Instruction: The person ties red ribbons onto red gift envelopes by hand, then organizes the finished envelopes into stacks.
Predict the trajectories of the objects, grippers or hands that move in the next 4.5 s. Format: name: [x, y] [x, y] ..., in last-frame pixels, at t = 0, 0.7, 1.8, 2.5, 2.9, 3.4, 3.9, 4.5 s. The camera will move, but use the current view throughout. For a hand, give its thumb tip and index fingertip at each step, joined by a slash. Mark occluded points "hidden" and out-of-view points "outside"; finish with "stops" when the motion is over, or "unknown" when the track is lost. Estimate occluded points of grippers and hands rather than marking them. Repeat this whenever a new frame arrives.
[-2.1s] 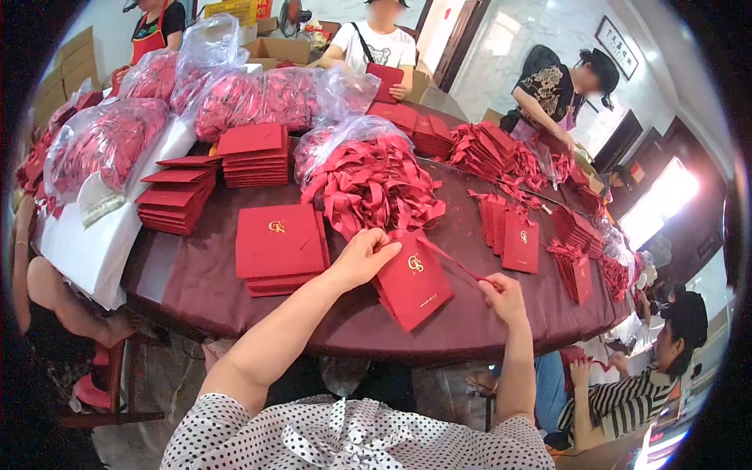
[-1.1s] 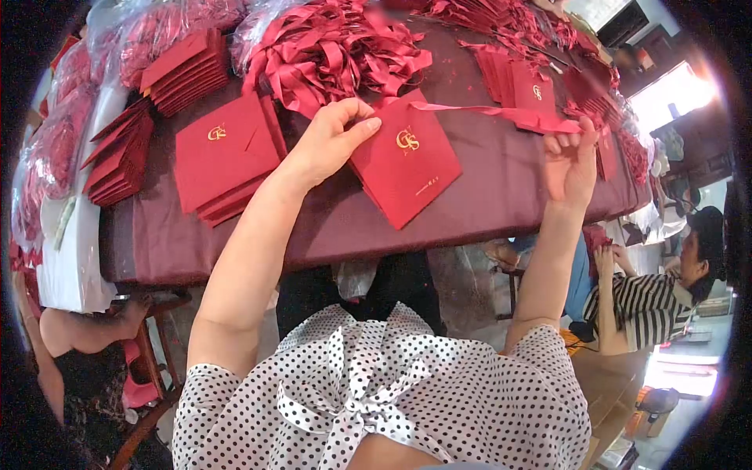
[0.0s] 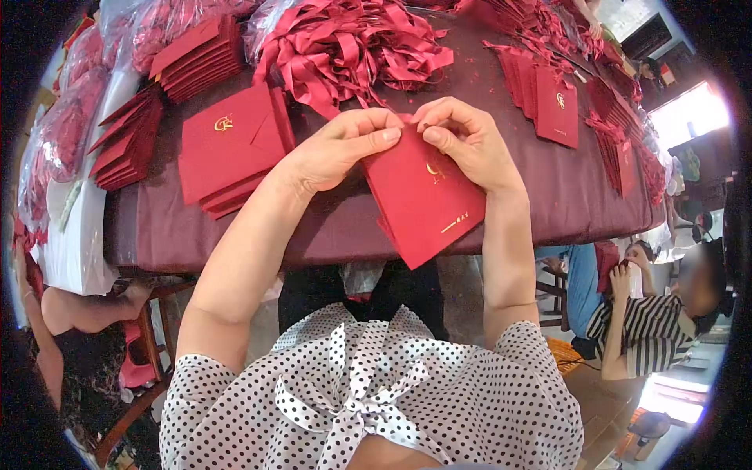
red gift bag with gold logo: [428, 194] [419, 202] [422, 178] [419, 169] [423, 177] [417, 181] [433, 175] [408, 153]
red satin ribbon: [414, 120] [419, 128] [422, 102] [403, 102] [436, 116] [446, 133] [441, 126] [389, 102]
left hand: [400, 135]/[403, 141] [401, 137]/[405, 151] [390, 113]/[390, 122] [388, 115]/[382, 120] [394, 174]/[391, 164] [385, 120]/[388, 130] [377, 97]/[384, 106] [324, 63]/[335, 64]
right hand: [423, 133]/[420, 127] [420, 145]/[423, 134] [415, 138]/[417, 132] [392, 130]/[402, 113] [402, 179]/[415, 154] [409, 221]/[435, 184] [427, 213]/[457, 176] [412, 217]/[442, 169]

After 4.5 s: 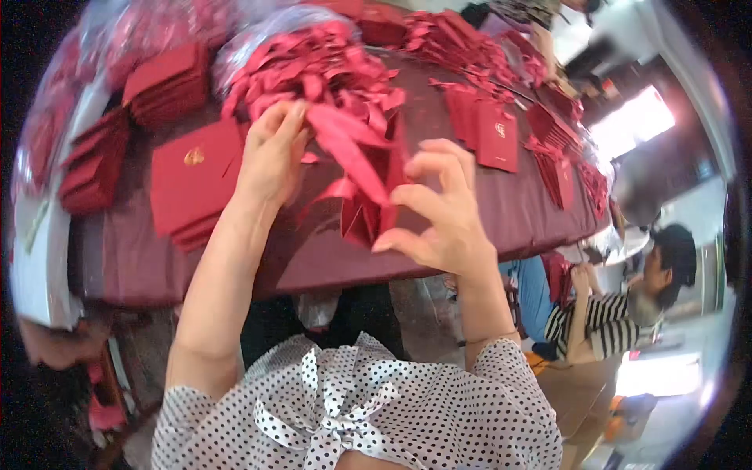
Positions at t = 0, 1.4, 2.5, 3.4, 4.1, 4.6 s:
red gift bag with gold logo: [371, 188] [501, 141] [503, 152] stops
red satin ribbon: [347, 141] hidden [507, 124] stops
red gift bag with gold logo: [197, 176] [197, 176] [211, 173] [346, 206] [339, 209] [341, 213]
red satin ribbon: hidden hidden [339, 149] [423, 143] [348, 156] [351, 160]
left hand: [298, 105]/[306, 106] [372, 173]/[366, 184] [209, 121]/[193, 106] [353, 153]/[337, 147] [336, 145]/[338, 148] [340, 150]/[339, 156]
right hand: [377, 242]/[401, 200] [489, 133]/[517, 123] [343, 152]/[350, 144] [442, 86]/[439, 85] [356, 156]/[354, 148] [357, 165]/[361, 160]

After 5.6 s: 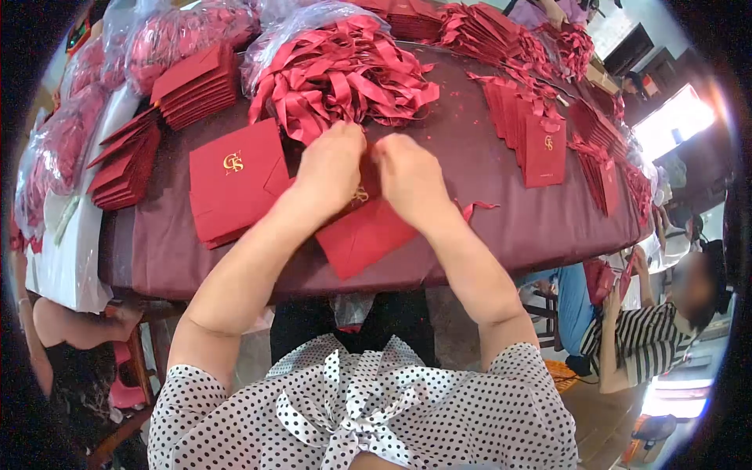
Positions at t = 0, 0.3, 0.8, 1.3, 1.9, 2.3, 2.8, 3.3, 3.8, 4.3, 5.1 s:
red gift bag with gold logo: [364, 217] [361, 210] [370, 208] [370, 223] [381, 226] [377, 230] [378, 231] [375, 242] [393, 205] [401, 208] [413, 203]
red satin ribbon: [470, 210] [469, 212] [477, 201] [490, 200] [491, 201] [490, 206] [496, 204] [380, 169] [389, 131] [419, 159] [445, 173]
left hand: [354, 148]/[352, 143] [355, 155]/[359, 144] [365, 148]/[369, 142] [354, 165]/[361, 157] [355, 165]/[360, 158] [358, 164]/[363, 160] [364, 163]/[367, 158] [363, 159]/[363, 152] [366, 141]/[358, 141] [369, 168]/[366, 151] [382, 153]/[380, 151]
right hand: [383, 154]/[383, 153] [377, 161]/[380, 157] [380, 153]/[387, 142] [383, 164]/[385, 153] [379, 172]/[388, 157] [371, 180]/[387, 166] [377, 184]/[394, 169] [391, 188]/[402, 170] [407, 156]/[422, 146] [416, 127]/[432, 147] [462, 129]/[454, 143]

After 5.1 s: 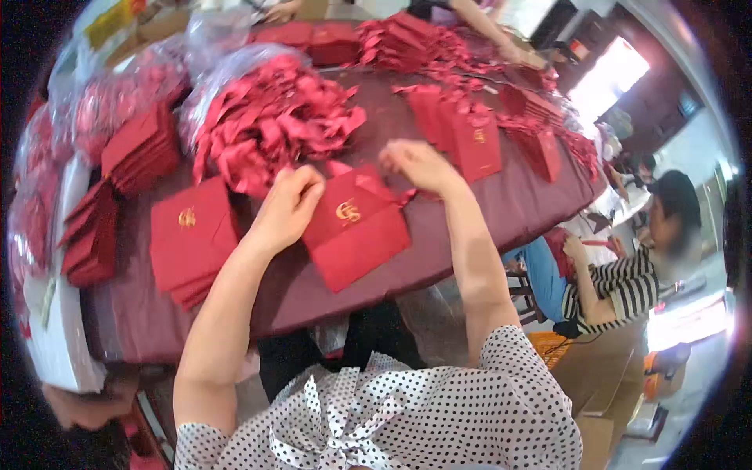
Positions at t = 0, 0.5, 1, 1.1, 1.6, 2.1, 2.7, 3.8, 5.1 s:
red gift bag with gold logo: [356, 227] [357, 229] [354, 237] [359, 237] [349, 241] [361, 246] [348, 251] [384, 238] [346, 245]
red satin ribbon: [382, 190] [413, 188] [426, 187] [415, 216] [366, 216] [358, 202] [340, 189] [368, 203] [326, 180]
left hand: [318, 189]/[317, 187] [322, 202]/[318, 190] [327, 178]/[327, 196] [325, 177]/[330, 194] [326, 184]/[334, 196] [337, 192]/[340, 201] [343, 195]/[331, 199] [332, 207]/[324, 213] [329, 192]/[322, 208]
right hand: [389, 147]/[386, 160] [462, 186]/[463, 186] [532, 170]/[516, 154] [502, 165]/[476, 151] [355, 183]/[346, 177] [348, 211]/[351, 209] [337, 214]/[341, 209] [391, 260]/[395, 234] [361, 188]/[354, 190]

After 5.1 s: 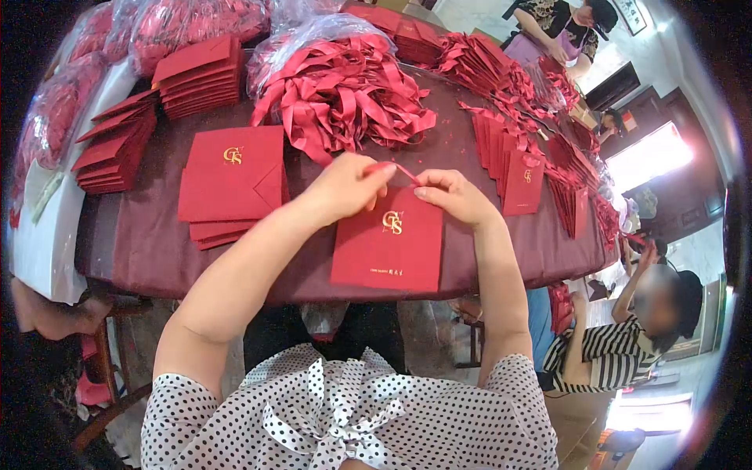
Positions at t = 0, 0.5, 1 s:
red satin ribbon: hidden [390, 130] [465, 188]
left hand: [393, 181]/[379, 195] [390, 213]/[387, 186] [380, 180]/[373, 177]
right hand: [421, 187]/[412, 187] [398, 127]/[405, 123] [574, 175]/[571, 156]

